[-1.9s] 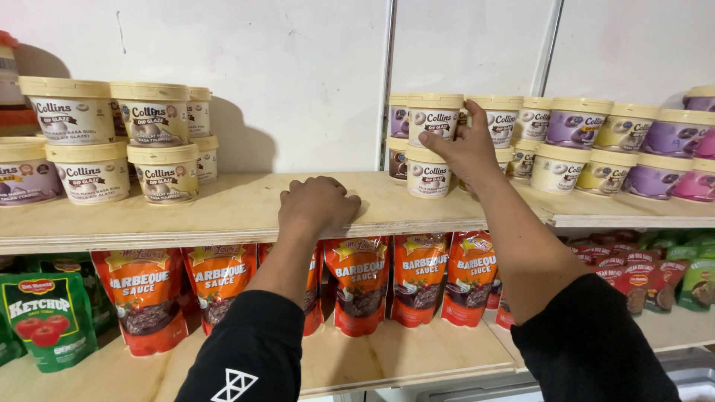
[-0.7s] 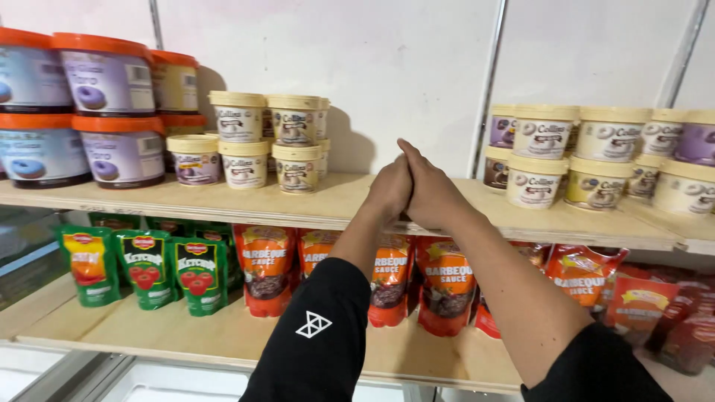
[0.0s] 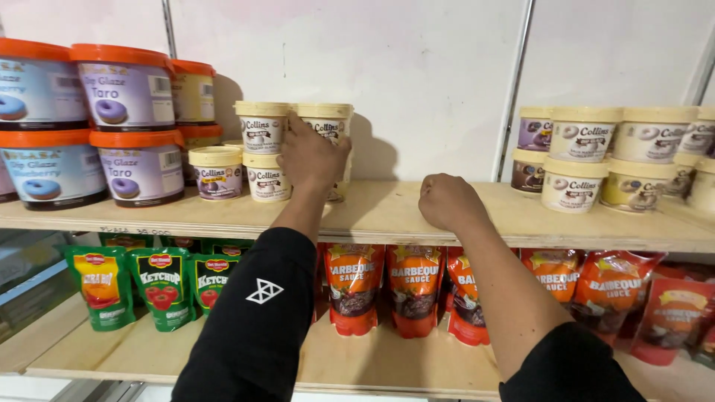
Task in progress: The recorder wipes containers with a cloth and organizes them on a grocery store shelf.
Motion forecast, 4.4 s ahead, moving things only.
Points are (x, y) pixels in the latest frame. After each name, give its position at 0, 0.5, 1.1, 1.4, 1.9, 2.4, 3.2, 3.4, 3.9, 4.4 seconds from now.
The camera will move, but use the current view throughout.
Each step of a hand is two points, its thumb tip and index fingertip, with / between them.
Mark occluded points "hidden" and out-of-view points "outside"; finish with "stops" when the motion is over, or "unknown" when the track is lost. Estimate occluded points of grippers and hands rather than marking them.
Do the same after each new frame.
pink cloth: hidden (432, 182) (380, 162) (405, 125) (400, 137) (374, 144) (410, 147) (396, 155) (375, 161) (383, 158)
small yellow Collins glaze tub: (323, 126) (383, 130) (395, 161) (400, 174) (410, 177) (388, 177) (391, 173) (385, 168) (377, 162) (388, 166)
left hand: (348, 142)/(287, 112) (408, 159)/(348, 112) (412, 209)/(376, 151) (410, 207)/(378, 159) (408, 210)/(395, 164) (407, 203)/(388, 177) (400, 193)/(392, 190) (403, 199)/(373, 166) (394, 196)/(361, 163) (394, 190)/(363, 156)
right hand: (431, 197)/(426, 203) (427, 182)/(445, 178) (384, 163)/(395, 136) (401, 129)/(395, 121) (389, 146)/(387, 140) (368, 153)/(370, 154) (407, 149)/(393, 148) (396, 161)/(396, 166) (363, 169)/(374, 144) (364, 162)/(378, 131)

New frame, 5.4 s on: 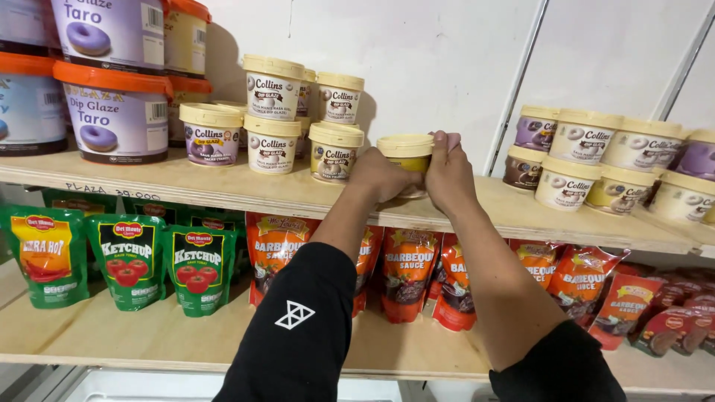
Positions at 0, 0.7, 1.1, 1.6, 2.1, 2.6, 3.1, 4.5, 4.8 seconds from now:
pink cloth: (449, 142) (455, 152) (454, 151) hidden hidden hidden (455, 145) (401, 161) (401, 163)
small yellow Collins glaze tub: (406, 160) (415, 175) (425, 177) (415, 168) (420, 177) (423, 169) (415, 148) (427, 165) (430, 165)
left hand: (422, 187)/(404, 172) (423, 190)/(421, 173) (439, 197)/(410, 159) (434, 195)/(386, 152) (428, 193)/(391, 158) (434, 191)/(387, 152) (426, 144)/(386, 145) (421, 160)/(403, 138) (418, 191)/(400, 158)
right hand: (443, 132)/(436, 142) (459, 138)/(440, 156) (476, 134)/(447, 152) (453, 131)/(431, 168) (453, 128)/(438, 149) (472, 140)/(444, 181) (425, 142)/(440, 144) (427, 189)/(426, 179) (430, 166)/(441, 149)

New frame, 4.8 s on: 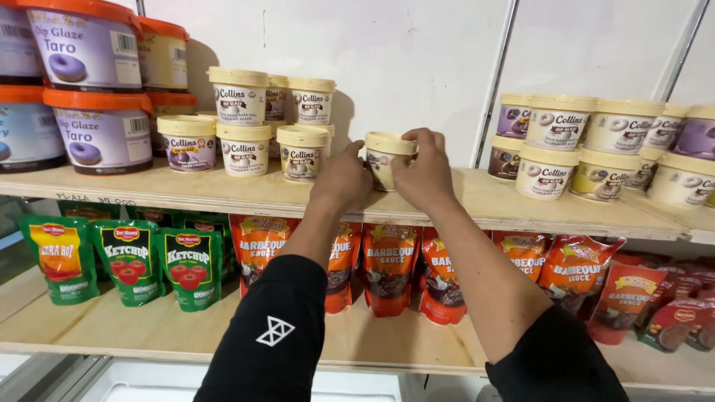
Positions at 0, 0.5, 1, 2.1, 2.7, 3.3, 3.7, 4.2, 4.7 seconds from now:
pink cloth: (360, 159) (361, 161) (358, 159) (355, 160) hidden hidden (407, 174) (410, 174) (390, 155)
small yellow Collins glaze tub: (389, 160) (402, 163) (448, 168) (482, 171) (486, 172) stops
left hand: (377, 185)/(361, 154) (368, 167)/(361, 160) (367, 166)/(362, 160) (366, 165)/(363, 164) (371, 182)/(371, 182) (416, 189)/(410, 184) (416, 186)/(408, 180) (419, 186)/(408, 182) (399, 156)/(379, 141)
right hand: (387, 161)/(400, 144) (385, 164)/(410, 145) (431, 182)/(467, 141) (496, 164)/(500, 149) (508, 169)/(505, 152) (515, 169)/(514, 156) (514, 166)/(511, 153) (518, 168)/(513, 152) (399, 183)/(389, 141)

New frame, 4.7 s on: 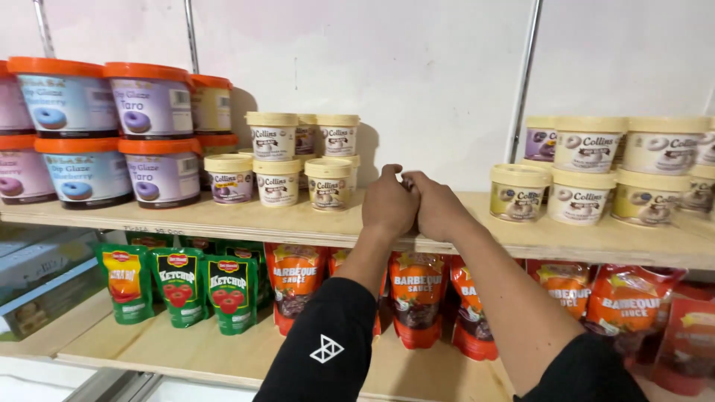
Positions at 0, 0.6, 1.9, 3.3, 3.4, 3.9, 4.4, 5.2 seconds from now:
pink cloth: (407, 183) (421, 175) (376, 155) (401, 172) (403, 173) (411, 174) (407, 178) (404, 201)
small yellow Collins glaze tub: (328, 184) (341, 179) (371, 179) (379, 184) (377, 179) (379, 180) (383, 182) (382, 185)
left hand: (414, 184)/(396, 170) (361, 183)/(298, 155) (387, 210)/(357, 158) (389, 206)/(358, 156) (391, 202)/(354, 154) (398, 202)/(342, 152) (391, 199)/(379, 180) (397, 199)/(397, 197)
right hand: (416, 210)/(405, 170) (413, 185)/(434, 163) (369, 164)/(380, 164) (374, 166)/(390, 170) (376, 168)/(389, 170) (383, 166)/(391, 176) (371, 182)/(385, 171) (378, 168)/(385, 183)

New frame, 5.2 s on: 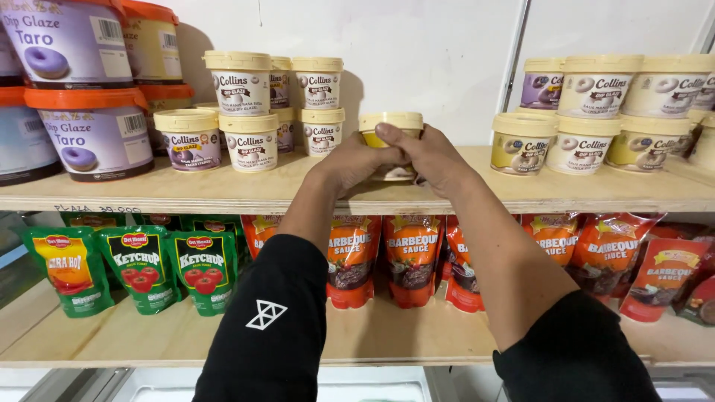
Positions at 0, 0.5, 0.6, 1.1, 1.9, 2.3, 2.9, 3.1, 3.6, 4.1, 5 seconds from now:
pink cloth: (415, 160) (413, 176) (413, 181) (416, 178) (421, 173) (411, 105) (330, 117) (340, 131) hidden hidden hidden
small yellow Collins glaze tub: (391, 142) (383, 136) (388, 143) (391, 137) (383, 138) (386, 152) (371, 150) (383, 150) (405, 141) (422, 137) (456, 130)
left hand: (409, 157)/(403, 156) (404, 158)/(373, 134) (402, 168)/(382, 130) (402, 156)/(355, 123) (411, 163)/(354, 125) (405, 124)/(376, 87) (333, 106)/(319, 122) (354, 141)/(336, 130) (389, 173)/(387, 142) (401, 176)/(403, 172) (416, 172)/(431, 169)
right hand: (388, 121)/(388, 141) (374, 128)/(394, 153) (376, 137)/(388, 148) (379, 132)/(399, 162) (403, 121)/(419, 137) (420, 115)/(442, 63) (361, 140)/(367, 115) (375, 143)/(377, 122) (415, 136)/(413, 119) (425, 134)/(425, 113) (479, 117)/(471, 110)

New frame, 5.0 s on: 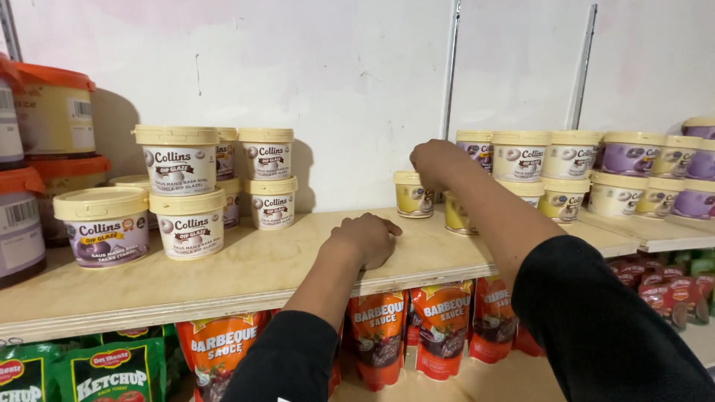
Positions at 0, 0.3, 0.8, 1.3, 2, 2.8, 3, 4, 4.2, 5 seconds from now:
pink cloth: hidden hidden hidden hidden hidden hidden hidden (347, 234) (344, 224) (350, 156)
small yellow Collins glaze tub: (414, 194) (413, 194) (421, 190) (424, 190) (428, 191) (438, 185) stops
small white Collins glaze tub: (267, 153) (267, 153) (267, 153) (267, 153) (267, 153) (267, 153) (267, 153) (263, 141) (281, 128) (330, 206)
left hand: (386, 242)/(398, 236) (387, 239)/(398, 232) (379, 240)/(395, 230) (376, 241)/(397, 228) (380, 240)/(398, 228) (367, 237)/(356, 190) (369, 218)/(346, 201) (284, 153)/(269, 111) (308, 151)/(282, 124) (367, 220)/(286, 168)
right hand: (432, 180)/(423, 174) (417, 190)/(421, 181) (433, 187)/(428, 173) (431, 189)/(433, 175) (427, 190)/(427, 173) (365, 207)/(367, 196) (345, 202)/(341, 203) (365, 236)/(330, 197) (350, 229)/(347, 204) (350, 159)/(352, 152)

